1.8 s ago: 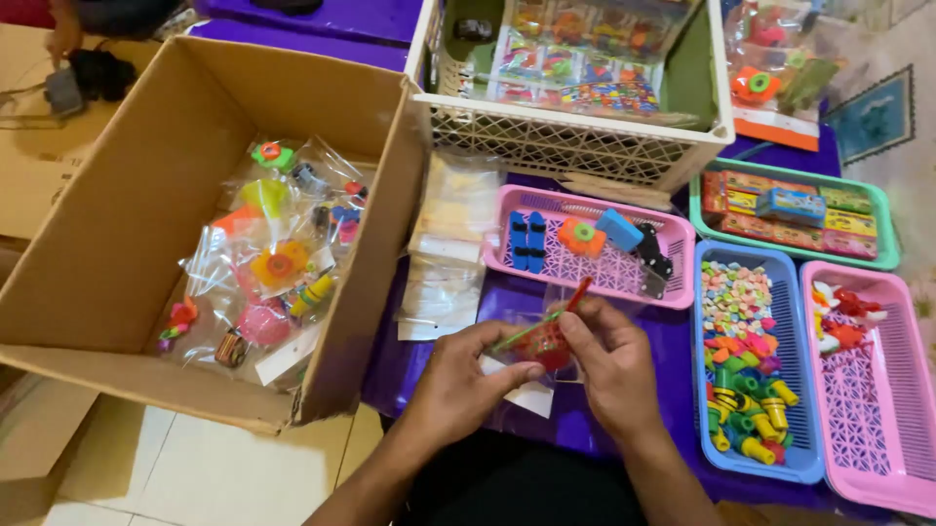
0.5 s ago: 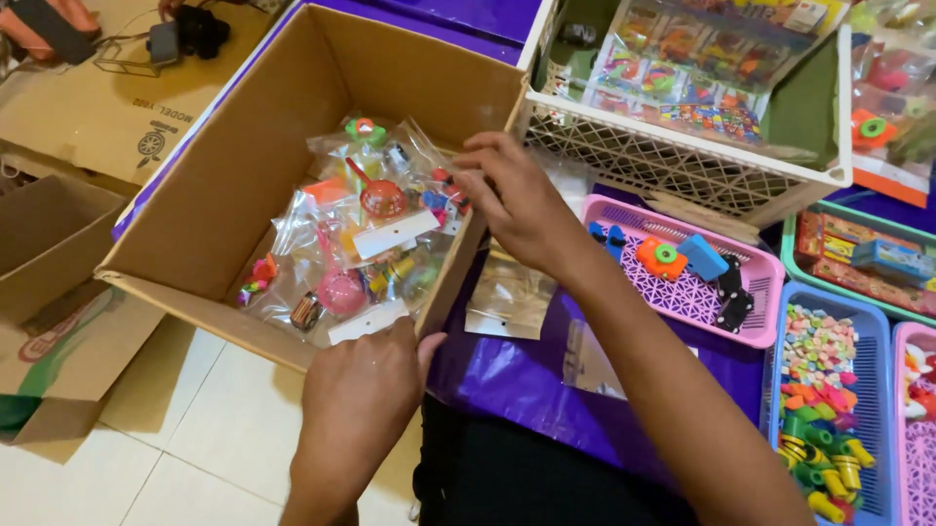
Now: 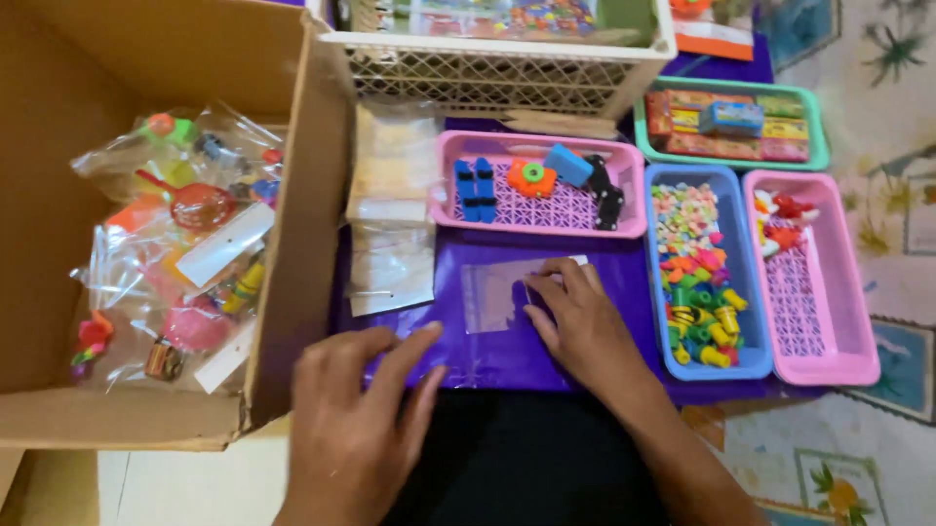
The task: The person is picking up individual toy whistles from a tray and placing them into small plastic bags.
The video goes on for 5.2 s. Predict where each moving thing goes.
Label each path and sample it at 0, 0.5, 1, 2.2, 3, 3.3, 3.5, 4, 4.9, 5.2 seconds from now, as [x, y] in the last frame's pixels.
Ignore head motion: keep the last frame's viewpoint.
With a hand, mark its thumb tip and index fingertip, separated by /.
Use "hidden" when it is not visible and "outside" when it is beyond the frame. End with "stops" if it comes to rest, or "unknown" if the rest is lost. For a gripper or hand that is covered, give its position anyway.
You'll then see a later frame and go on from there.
empty clear bag with white header: [515, 294] [528, 295] [531, 290] [510, 276] [487, 302] [491, 312] [491, 306] [483, 312] [472, 295] [459, 312]
left hand: [438, 366]/[430, 326] [505, 315]/[500, 281] [494, 320]/[499, 283] [489, 296]/[490, 281] [500, 296]/[487, 279] [497, 297]/[479, 281] [488, 295]/[481, 284] [486, 299]/[481, 290] [465, 294]/[461, 250] [472, 308]/[428, 258]
right hand: [525, 309]/[526, 279] [538, 331]/[533, 318] [566, 316]/[560, 298] [546, 324]/[549, 300] [545, 322]/[551, 315] [548, 320]/[549, 308] [540, 332]/[548, 330] [543, 325]/[540, 317] [521, 351]/[497, 326] [492, 373]/[468, 341]

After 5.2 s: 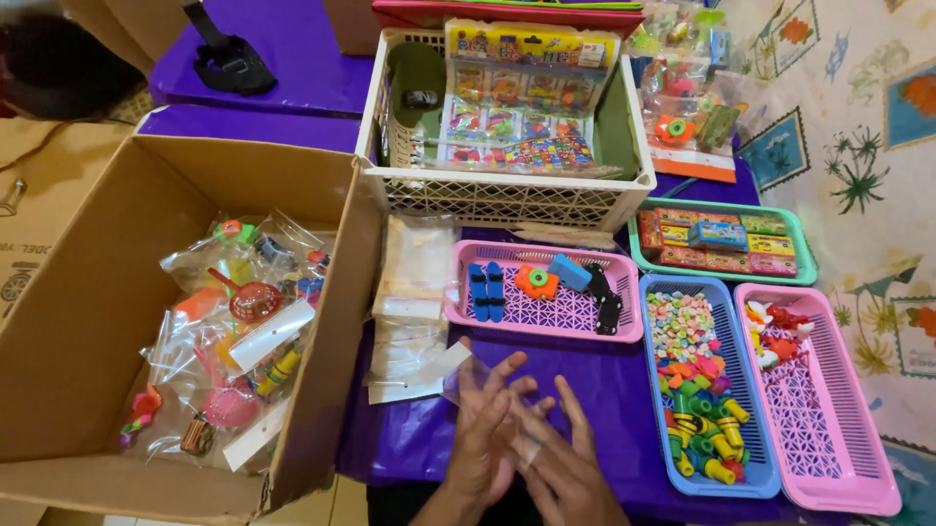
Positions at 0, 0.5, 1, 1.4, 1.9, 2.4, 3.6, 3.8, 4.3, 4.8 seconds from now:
empty clear bag with white header: [494, 397] [501, 391] [510, 388] [495, 400] [496, 404] [501, 409] [514, 391] [520, 380] [526, 378] [539, 373]
left hand: [507, 397]/[472, 341] [533, 394]/[513, 342] [540, 398]/[540, 374] [505, 397]/[517, 345] [507, 386]/[512, 353] [497, 373]/[505, 350] [503, 373]/[480, 325] [498, 379]/[486, 336] [474, 381]/[480, 342] [506, 395]/[512, 370]
right hand: [519, 463]/[500, 427] [523, 464]/[507, 412] [521, 421]/[551, 379] [520, 466]/[492, 433] [507, 457]/[489, 416] [516, 460]/[506, 410] [561, 434]/[545, 414] [561, 431]/[552, 398] [572, 422]/[574, 394] [596, 415]/[596, 398]

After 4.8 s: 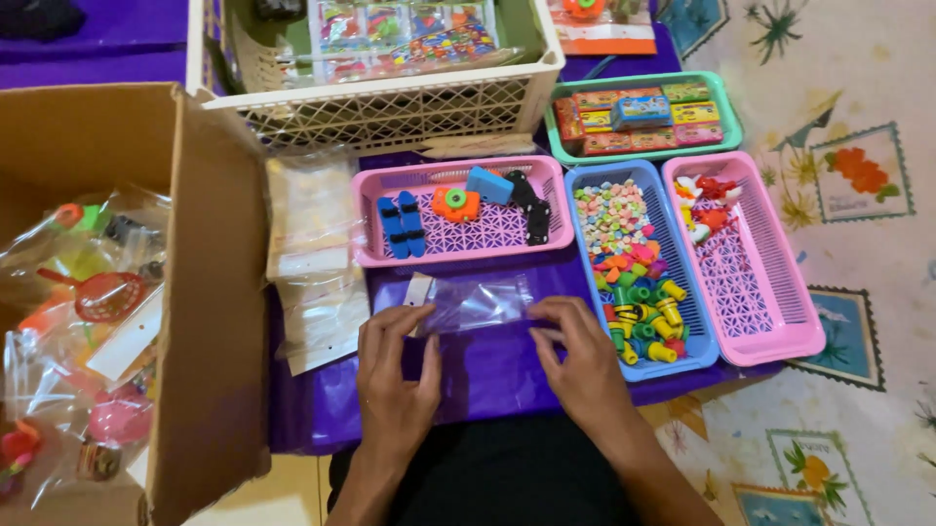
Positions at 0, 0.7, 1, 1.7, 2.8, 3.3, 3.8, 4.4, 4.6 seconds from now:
thin red plastic stick: hidden hidden [718, 227] [770, 231] [548, 391] [517, 359] [515, 358] [511, 348] [511, 348]
left hand: [430, 336]/[428, 309] [466, 332]/[465, 311] [467, 334]/[465, 311] [466, 336]/[464, 313] [532, 405]/[547, 376] [500, 374]/[503, 348] [493, 369]/[495, 351] [508, 379]/[513, 358] [513, 380]/[519, 360]
right hand: [534, 333]/[531, 316] [730, 225]/[723, 221] [734, 232]/[724, 228] [800, 236]/[787, 235] [558, 400]/[546, 382] [534, 366]/[533, 354] [533, 358]/[535, 354] [714, 252]/[712, 239] [755, 232]/[747, 216]

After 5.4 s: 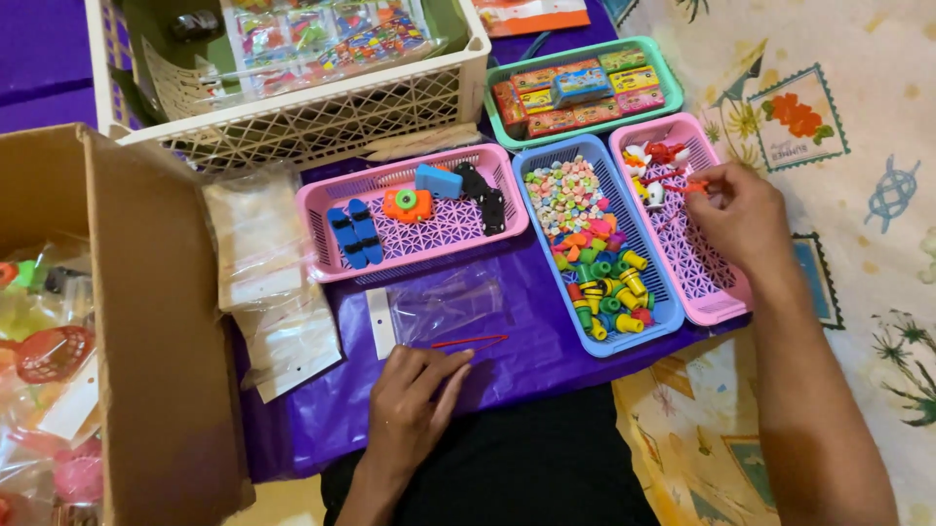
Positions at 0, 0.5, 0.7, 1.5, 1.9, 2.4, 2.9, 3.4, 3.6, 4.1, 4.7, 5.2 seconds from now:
small red-orange toy: [696, 186] [692, 201] [692, 200] [685, 191] [702, 205] [707, 267] stops
green and white toy fish: [654, 193] [654, 193] [654, 193] [654, 193] [654, 193] [654, 193] [657, 200] [671, 193] [612, 252] [469, 374] [451, 368] [464, 364]
small yellow and white toy: [639, 188] [639, 188] [639, 188] [639, 188] [639, 188] [639, 188] [643, 196] [654, 182] [590, 241] [438, 376] [421, 374] [409, 370]
left hand: [467, 368]/[466, 350] [467, 367]/[469, 352] [468, 368]/[471, 353] [461, 365]/[462, 351] [462, 366]/[462, 352] [461, 365]/[461, 351] [458, 364]/[459, 350] [452, 361]/[453, 349] [435, 358]/[436, 345] [444, 385]/[440, 358] [433, 384]/[428, 350] [422, 380]/[416, 350]
right hand: [694, 194]/[695, 183] [680, 210]/[676, 205] [674, 205]/[673, 201] [672, 193]/[664, 180] [686, 213]/[682, 208] [673, 212]/[677, 196] [647, 206]/[641, 189] [653, 196]/[657, 177] [592, 260]/[597, 232] [449, 383]/[437, 373] [437, 381]/[434, 359] [451, 383]/[454, 352]

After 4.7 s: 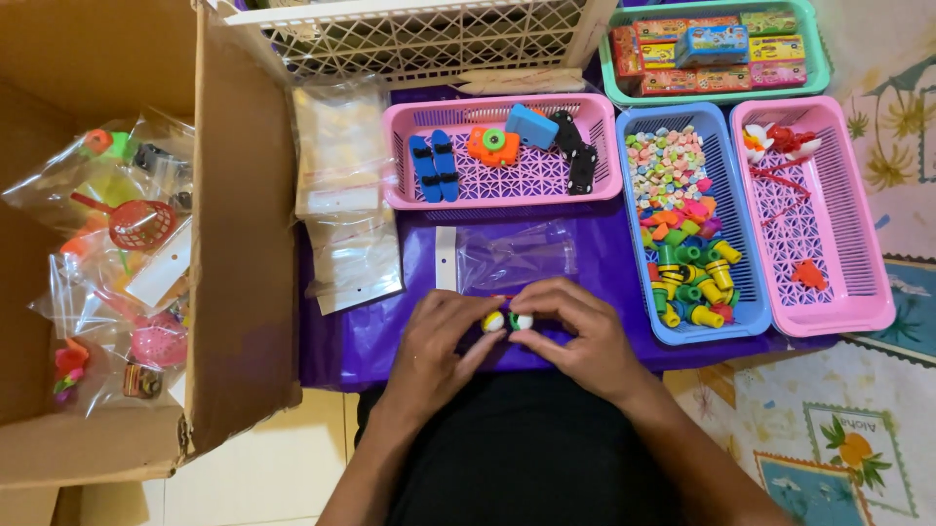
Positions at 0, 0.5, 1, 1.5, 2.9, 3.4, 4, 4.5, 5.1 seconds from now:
green and white toy fish: [521, 321] [532, 321] [532, 322] [538, 337] [570, 363] [568, 359] [557, 352] [550, 343] [543, 336]
left hand: [500, 334]/[504, 299] [489, 327]/[490, 296] [490, 332]/[486, 296] [536, 365]/[528, 330] [555, 367]/[559, 338] [560, 371]/[561, 332] [549, 362]/[548, 326] [542, 352]/[541, 318] [534, 346]/[532, 306]
right hand: [508, 332]/[510, 309] [520, 337]/[530, 307] [525, 335]/[532, 305] [531, 355]/[550, 324] [575, 374]/[648, 364] [563, 370]/[590, 360] [554, 364]/[584, 345] [548, 360]/[576, 336] [540, 357]/[549, 316]

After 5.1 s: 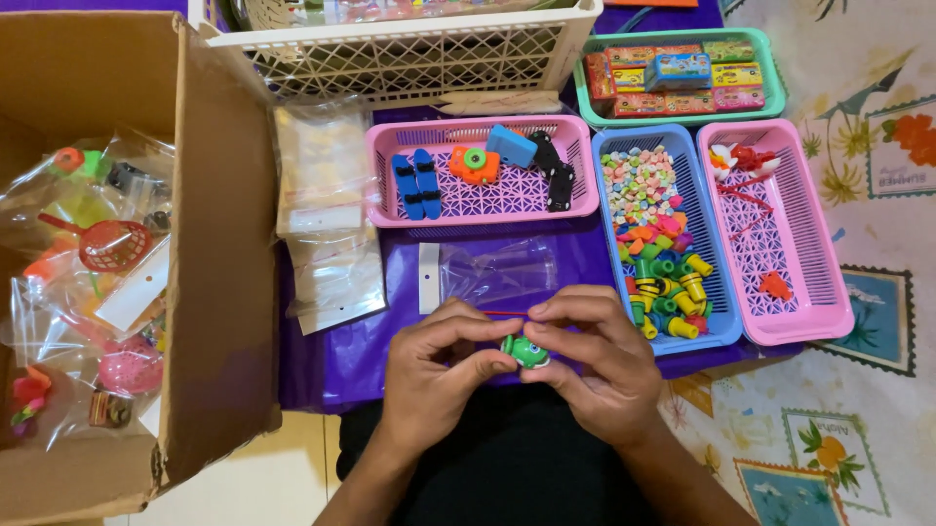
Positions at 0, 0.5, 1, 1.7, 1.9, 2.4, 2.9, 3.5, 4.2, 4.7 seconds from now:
green and white toy fish: [526, 351] [529, 352] [532, 374] [536, 356] [536, 357] [528, 324] stops
left hand: [517, 360]/[515, 321] [522, 366]/[515, 333] [526, 396]/[520, 354] [533, 368]/[531, 337] [541, 369]/[532, 333] [525, 331]/[528, 300] [534, 348]/[504, 311] [537, 349]/[530, 306] [531, 348]/[527, 306] [533, 356]/[513, 312]
right hand: [524, 371]/[532, 331] [523, 371]/[541, 341] [532, 396]/[546, 358] [543, 371]/[553, 343] [556, 357]/[542, 335] [538, 327]/[526, 298] [554, 333]/[555, 306] [551, 340]/[554, 312] [548, 342]/[546, 315] [548, 334]/[547, 318]

